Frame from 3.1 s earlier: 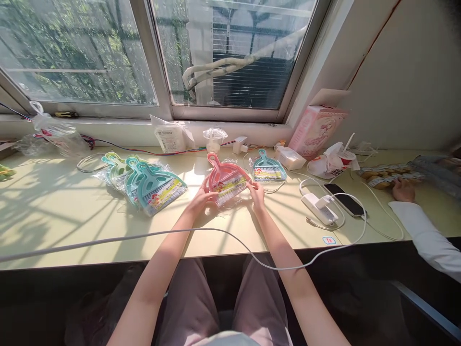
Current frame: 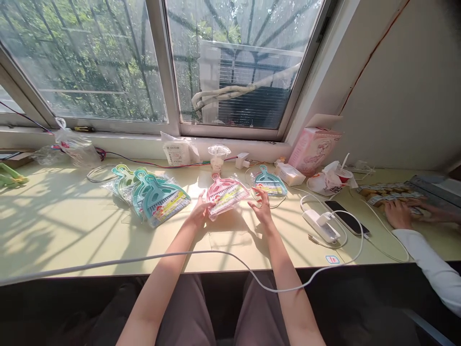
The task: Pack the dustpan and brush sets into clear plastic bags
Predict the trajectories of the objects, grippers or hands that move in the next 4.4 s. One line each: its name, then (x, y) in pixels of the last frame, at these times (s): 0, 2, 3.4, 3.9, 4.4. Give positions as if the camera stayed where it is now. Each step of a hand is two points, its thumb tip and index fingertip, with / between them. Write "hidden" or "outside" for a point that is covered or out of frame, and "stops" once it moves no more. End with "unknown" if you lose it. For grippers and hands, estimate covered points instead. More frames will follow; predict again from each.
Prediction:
pink dustpan and brush set in clear bag: (226, 194) (204, 214) (169, 217) stops
teal dustpan: (269, 183) (269, 183) (269, 182) (226, 185) (227, 182)
small teal hand brush: (269, 185) (269, 185) hidden (227, 187) (227, 184)
yellow printed label card: (271, 189) (271, 189) hidden (227, 196) (228, 195)
left hand: (219, 203)/(209, 187) (193, 226)/(189, 215) (224, 185)/(225, 194) (218, 187)/(216, 181) (214, 186)/(216, 186)
right hand: (245, 199)/(249, 191) (227, 217)/(226, 216) (263, 191)/(255, 190) (230, 204)/(222, 202) (231, 192)/(235, 196)

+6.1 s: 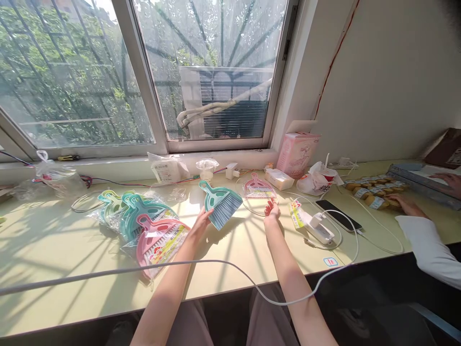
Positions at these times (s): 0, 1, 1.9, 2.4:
teal dustpan: (219, 202) (211, 204) (216, 211) (227, 215)
small teal hand brush: (221, 205) (245, 212) (251, 222) (228, 217)
left hand: (217, 205)/(215, 203) (198, 194)/(203, 197) (203, 206)/(203, 203) (226, 210)/(221, 203)
right hand: (274, 192)/(266, 194) (242, 197)/(244, 206) (252, 206)/(255, 209) (233, 202)/(235, 206)

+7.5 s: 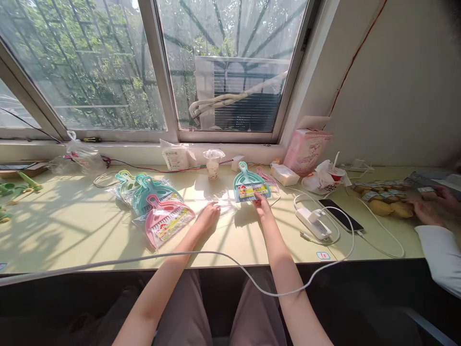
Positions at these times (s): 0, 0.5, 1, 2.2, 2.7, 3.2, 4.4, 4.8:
teal dustpan: (249, 184) hidden hidden (232, 186) (231, 186) (229, 186) (229, 184) (242, 178)
small teal hand brush: (250, 185) hidden hidden (233, 188) (232, 187) (230, 187) (230, 186) (242, 180)
yellow printed label card: (252, 191) hidden hidden (236, 195) (234, 195) (232, 196) (232, 195) (243, 186)
clear plastic bag: (224, 205) (211, 190) (209, 194) (231, 175) (231, 174) (230, 177) (230, 176) (242, 176)
left hand: (220, 210)/(221, 209) (206, 192)/(210, 190) (206, 197)/(210, 199) (227, 192)/(224, 194) (220, 194)/(210, 185) (221, 194)/(210, 184) unknown

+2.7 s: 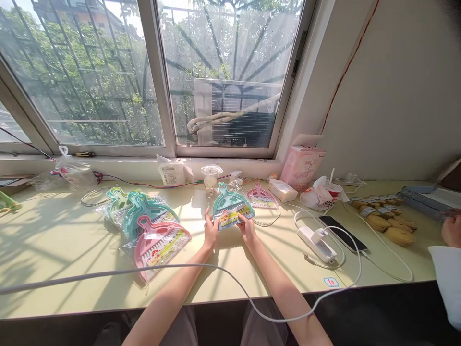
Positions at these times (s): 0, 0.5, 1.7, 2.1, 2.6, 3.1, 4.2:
teal dustpan: (230, 206) (229, 206) (229, 204) (242, 198) (236, 202) (232, 207) (222, 215)
small teal hand brush: (231, 208) (230, 208) (229, 206) (242, 200) (237, 204) (232, 209) (223, 216)
yellow printed label card: (234, 215) (232, 218) (232, 216) (243, 207) (238, 211) (234, 216) (224, 222)
clear plastic bag: (230, 193) (229, 196) (229, 196) (242, 196) (236, 202) (232, 207) (222, 216)
right hand: (236, 212)/(238, 212) (238, 208)/(237, 209) (231, 212)/(233, 211) (246, 203)/(248, 204) (238, 210)/(240, 207) (234, 212)/(238, 211) (238, 214)/(235, 217)

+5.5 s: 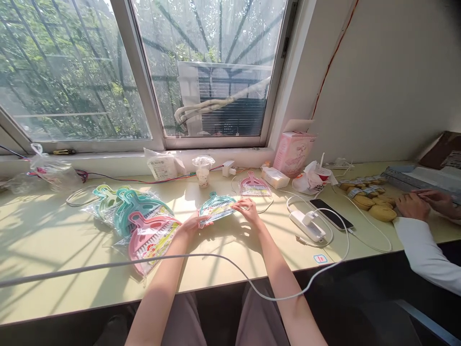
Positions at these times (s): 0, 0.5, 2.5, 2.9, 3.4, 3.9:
teal dustpan: (217, 207) (219, 203) (152, 217) (157, 206) (163, 221) (163, 221)
small teal hand brush: (218, 208) (219, 204) (154, 220) (158, 209) (165, 223) (165, 223)
yellow printed label card: (218, 213) (221, 211) (158, 229) (161, 216) (170, 229) (170, 229)
clear plastic bag: (217, 208) (219, 204) (153, 219) (157, 208) (164, 223) (164, 223)
right hand: (229, 204)/(230, 210) (230, 202)/(230, 204) (174, 221)/(170, 209) (175, 210)/(173, 200) unknown

